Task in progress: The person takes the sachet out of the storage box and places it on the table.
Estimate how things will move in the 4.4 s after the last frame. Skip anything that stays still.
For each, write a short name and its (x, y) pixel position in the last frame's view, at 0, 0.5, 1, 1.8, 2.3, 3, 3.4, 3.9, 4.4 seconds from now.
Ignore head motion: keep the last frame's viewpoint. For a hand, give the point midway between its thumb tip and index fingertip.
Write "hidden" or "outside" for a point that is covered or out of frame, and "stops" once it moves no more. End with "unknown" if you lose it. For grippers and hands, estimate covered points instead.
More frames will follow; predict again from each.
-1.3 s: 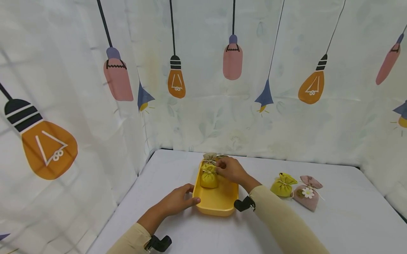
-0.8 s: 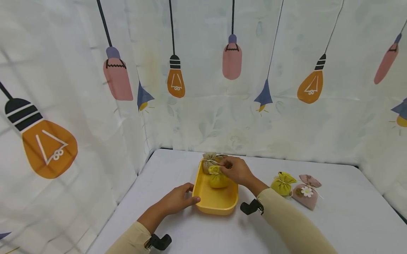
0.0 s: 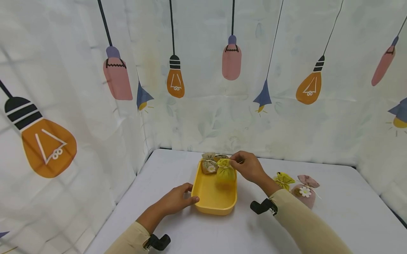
yellow drawstring sachet: (226, 172) (235, 168) (244, 167) (255, 170) (258, 173) (260, 179) stops
right hand: (224, 163) (232, 158) (243, 156) (254, 160) (258, 163) (252, 162) (246, 161) (238, 159) (231, 160)

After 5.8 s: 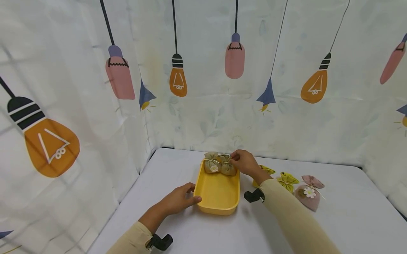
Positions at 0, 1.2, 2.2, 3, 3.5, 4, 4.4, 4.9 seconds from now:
plain gray-green drawstring sachet: (228, 167) (231, 168) (236, 165) (247, 170) (256, 172) (264, 178) (270, 180) (276, 185)
right hand: (224, 160) (225, 160) (234, 156) (247, 161) (258, 164) (266, 168) (271, 171) (277, 176)

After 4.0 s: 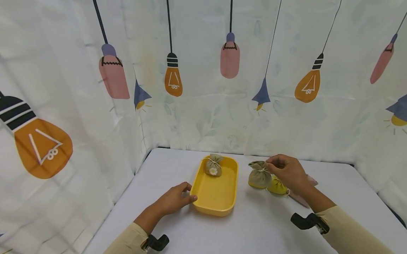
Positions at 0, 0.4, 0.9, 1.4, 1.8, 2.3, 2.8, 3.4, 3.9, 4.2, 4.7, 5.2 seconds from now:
plain gray-green drawstring sachet: (259, 176) (265, 179) (271, 183) (277, 186) (281, 189) (279, 201) (279, 201) (279, 201) (279, 201) (279, 201) (279, 201) hidden
right hand: (261, 166) (266, 170) (272, 174) (279, 177) (283, 179) (286, 180) (279, 177) (265, 170) (252, 164) (246, 161) (239, 159) (232, 158)

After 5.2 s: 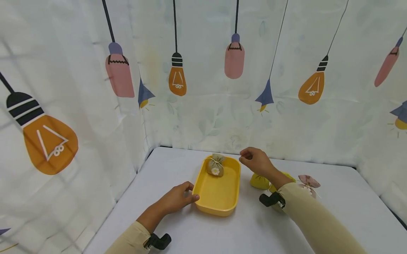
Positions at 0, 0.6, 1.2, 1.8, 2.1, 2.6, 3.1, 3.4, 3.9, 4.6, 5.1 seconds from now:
gray-green sachet with white flower: (216, 167) (216, 167) (216, 167) (216, 167) (216, 167) (215, 167) (216, 168) (216, 168) (216, 166) (225, 166) (234, 169)
right hand: (234, 158) (228, 158) (224, 159) (220, 160) (218, 160) (216, 161) (212, 159) (212, 159) (212, 157) (222, 155) (232, 158)

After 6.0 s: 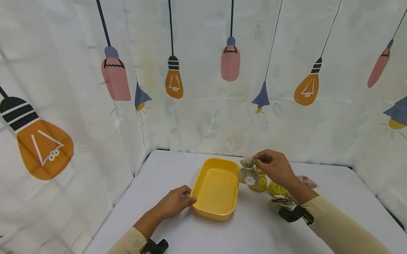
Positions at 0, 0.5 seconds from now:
gray-green sachet with white flower: (249, 174) (258, 179)
right hand: (249, 163) (257, 167)

